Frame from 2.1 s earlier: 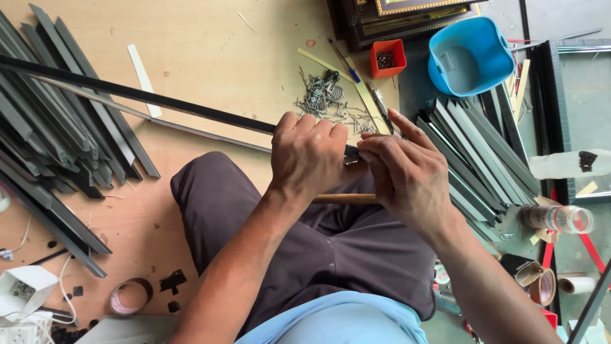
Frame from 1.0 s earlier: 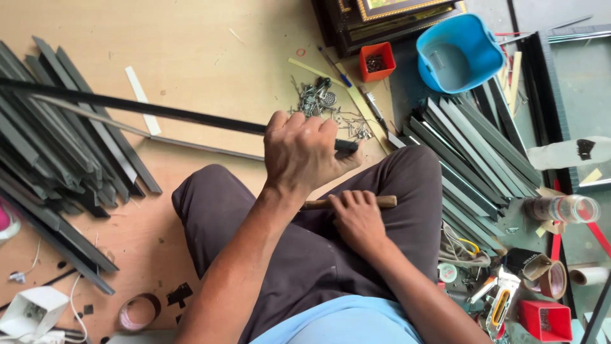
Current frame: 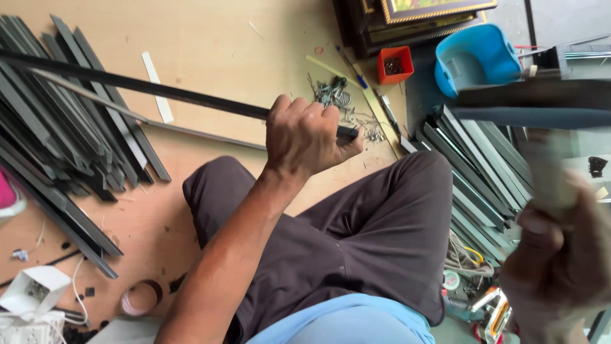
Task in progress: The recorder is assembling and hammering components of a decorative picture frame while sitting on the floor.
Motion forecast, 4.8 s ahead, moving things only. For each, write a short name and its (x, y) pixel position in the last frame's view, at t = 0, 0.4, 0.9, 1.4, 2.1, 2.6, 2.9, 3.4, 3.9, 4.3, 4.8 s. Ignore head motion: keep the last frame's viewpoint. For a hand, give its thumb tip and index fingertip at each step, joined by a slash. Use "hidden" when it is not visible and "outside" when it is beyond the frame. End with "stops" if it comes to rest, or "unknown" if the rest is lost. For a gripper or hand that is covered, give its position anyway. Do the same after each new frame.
black picture frame: (172, 93) (166, 93) (171, 73) (179, 101) (180, 89) outside (317, 38) (215, 134) (214, 119) (209, 109) (208, 114)
wooden-handled hammer: (552, 177) (483, 167) (485, 168) (486, 168) (387, 233) (337, 229) stops
left hand: (365, 127)/(323, 132) (367, 134)/(318, 134) (370, 139)/(321, 128) (367, 142)/(319, 134) (367, 123)/(340, 126) unknown
right hand: (512, 205)/(514, 171) (496, 218)/(499, 203) (479, 208)/(461, 184) (488, 198)/(463, 154) (392, 237)/(392, 229) (388, 215)/(402, 188) (500, 193)/(496, 162) (413, 199)/(406, 185) (360, 165)/(356, 156) (371, 152)/(358, 142) (375, 153)/(366, 144)

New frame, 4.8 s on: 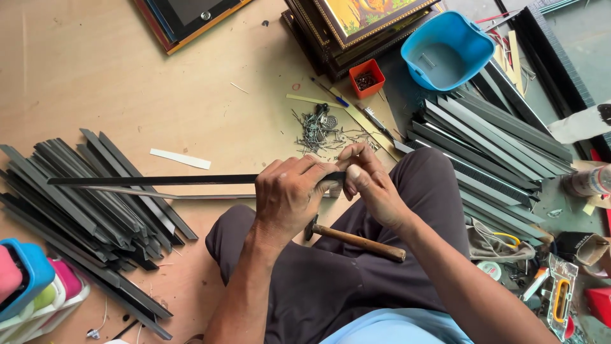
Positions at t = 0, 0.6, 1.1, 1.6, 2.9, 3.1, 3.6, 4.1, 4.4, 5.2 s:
left hand: (330, 182)/(333, 169) (335, 188)/(335, 174) (334, 188)/(330, 175) (357, 197)/(315, 179) (329, 185)/(313, 190) (332, 187)/(313, 191) (328, 182)/(314, 190) (348, 181)/(313, 192) stops
right hand: (352, 167)/(345, 161) (347, 177)/(345, 173) (341, 174)/(341, 163) (344, 174)/(343, 159) (338, 194)/(335, 181) (334, 200)/(336, 181) (335, 198)/(336, 180) (369, 142)/(367, 140) (356, 152)/(356, 149) (356, 138)/(358, 137)

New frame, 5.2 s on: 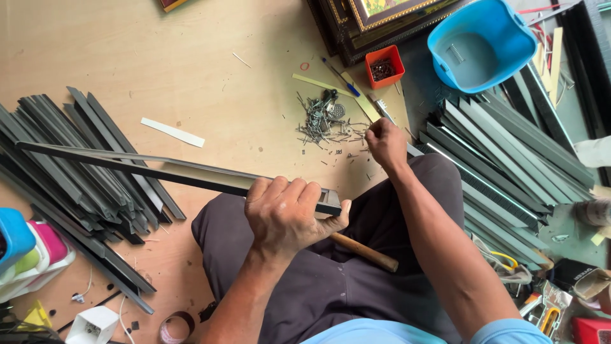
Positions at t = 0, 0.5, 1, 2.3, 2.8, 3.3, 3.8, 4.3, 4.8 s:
black picture frame: (177, 177) (180, 177) (184, 176) (170, 168) (169, 167) (162, 168) (167, 170) (172, 172) (174, 171)
left hand: (348, 197)/(308, 204) (349, 195)/(307, 207) (349, 194)/(307, 206) (363, 197)/(318, 197) (356, 195)/(319, 198) (359, 199)/(318, 202) (364, 205)/(317, 200) (348, 195)/(320, 196) (345, 193)/(322, 192)
right hand: (369, 131)/(372, 130) (391, 75)/(393, 74) (364, 142)/(370, 135) (384, 185)/(379, 176) (355, 196)/(351, 193) (343, 202)/(342, 201) (340, 205)/(340, 201) (340, 217)/(327, 170) (342, 216)/(330, 165)

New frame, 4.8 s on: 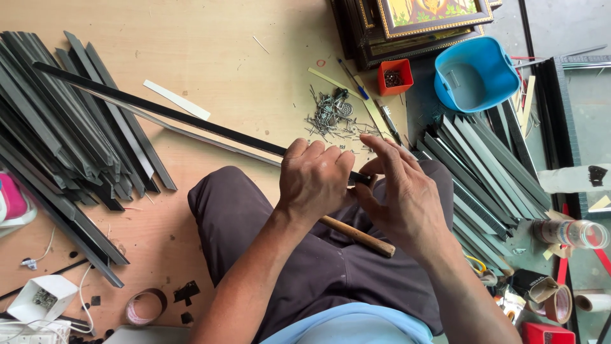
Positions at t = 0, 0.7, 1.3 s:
black picture frame: (200, 123) (197, 120) (193, 104)
wooden-handled hammer: (350, 231) (336, 230) (510, 189)
left hand: (362, 172)/(342, 168) (381, 173)/(336, 167) (384, 163)/(339, 160)
right hand: (360, 191)/(363, 137) (341, 239)/(337, 221) (490, 229)/(490, 209)

